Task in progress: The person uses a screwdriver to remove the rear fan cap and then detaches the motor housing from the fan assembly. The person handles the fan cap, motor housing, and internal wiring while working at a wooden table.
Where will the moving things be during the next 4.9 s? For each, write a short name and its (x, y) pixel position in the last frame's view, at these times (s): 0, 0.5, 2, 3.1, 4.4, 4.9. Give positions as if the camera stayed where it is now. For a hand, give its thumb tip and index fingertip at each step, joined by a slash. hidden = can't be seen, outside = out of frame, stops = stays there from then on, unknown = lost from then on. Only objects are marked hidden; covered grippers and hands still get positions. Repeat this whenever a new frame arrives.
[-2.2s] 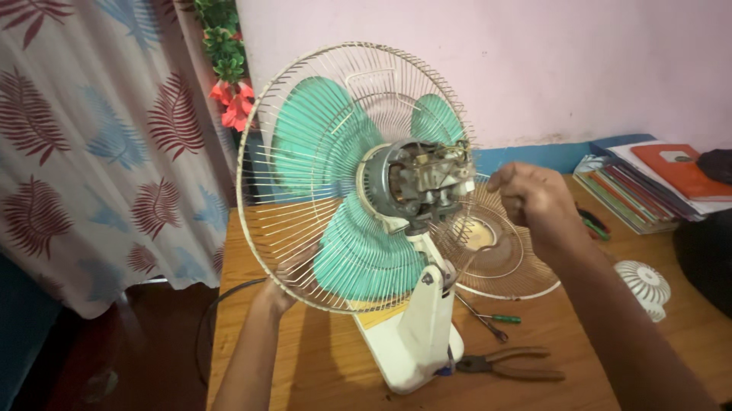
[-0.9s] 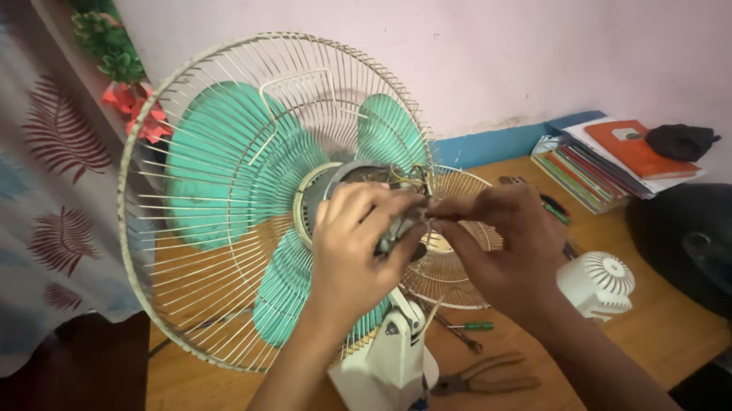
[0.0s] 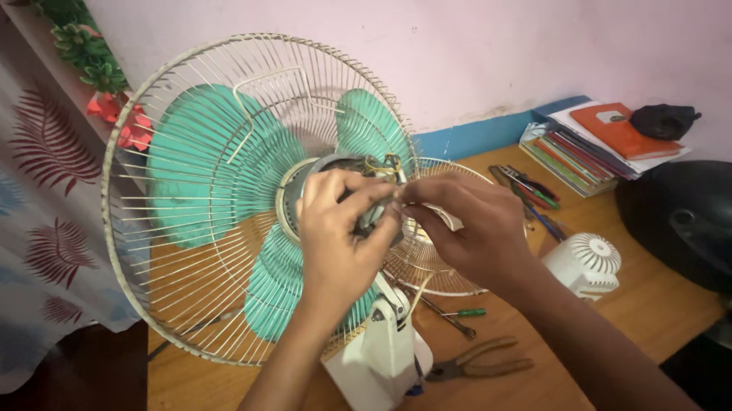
table fan with teal blades: (309, 203) (302, 199) (300, 190) (280, 200) (259, 202) (295, 366)
left hand: (393, 211)/(389, 191) (397, 209)/(394, 192) (392, 217)/(388, 188) (417, 198)/(411, 186) (411, 189)/(417, 181) (467, 219)/(475, 208)
right hand: (407, 208)/(410, 193) (405, 207)/(407, 193) (403, 199)/(395, 193) (415, 160)/(409, 157) (445, 180)/(440, 176) (503, 212)/(503, 213)

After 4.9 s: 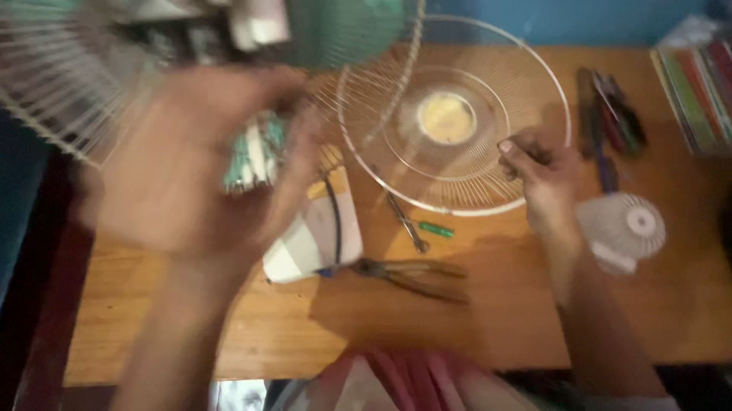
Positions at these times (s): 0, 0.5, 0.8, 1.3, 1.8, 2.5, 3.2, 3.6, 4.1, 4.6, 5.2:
white vented motor housing: (621, 231) (621, 231) (621, 231) (621, 231) outside (641, 249) stops
small metal fastener: hidden hidden hidden hidden hidden (589, 228) (530, 236) (506, 216) (197, 144) (172, 37) (195, 45)
left hand: (285, 113)/(291, 95) (509, 283)/(512, 271) (498, 268)/(493, 261) (495, 243)/(492, 228) (505, 246)/(512, 233) (580, 240)/(583, 233) (546, 239)/(542, 236) (507, 218)/(513, 207) (194, 149)/(181, 127) (175, 53)/(147, 28) (202, 58)/(167, 26)
right hand: (505, 146)/(505, 147) (546, 307)/(545, 306) (562, 315)/(566, 309) (574, 266)/(603, 258) outside (660, 295)/(647, 285) (568, 288)/(566, 283) (512, 229)/(511, 221) (339, 173)/(337, 162) (315, 135)/(314, 129) (331, 122)/(330, 117)

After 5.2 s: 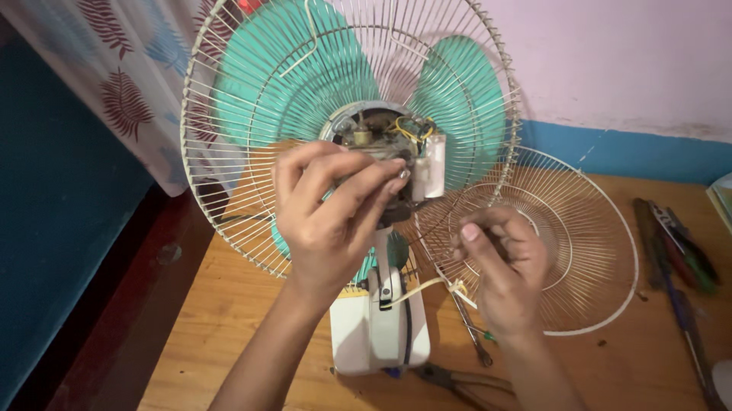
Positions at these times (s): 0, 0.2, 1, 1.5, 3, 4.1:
small metal fastener: (404, 174) (408, 175) (412, 170) (403, 177) (401, 178) (395, 190)
left hand: (400, 181)/(392, 162) (401, 183)/(395, 166) (402, 183)/(394, 164) (401, 190)/(382, 156) (396, 194)/(392, 161) (394, 196)/(389, 170)
right hand: (470, 230)/(468, 225) (467, 226)/(465, 222) (423, 178)/(427, 161) (409, 181)/(414, 168) (424, 178)/(415, 172) (411, 195)/(408, 187)

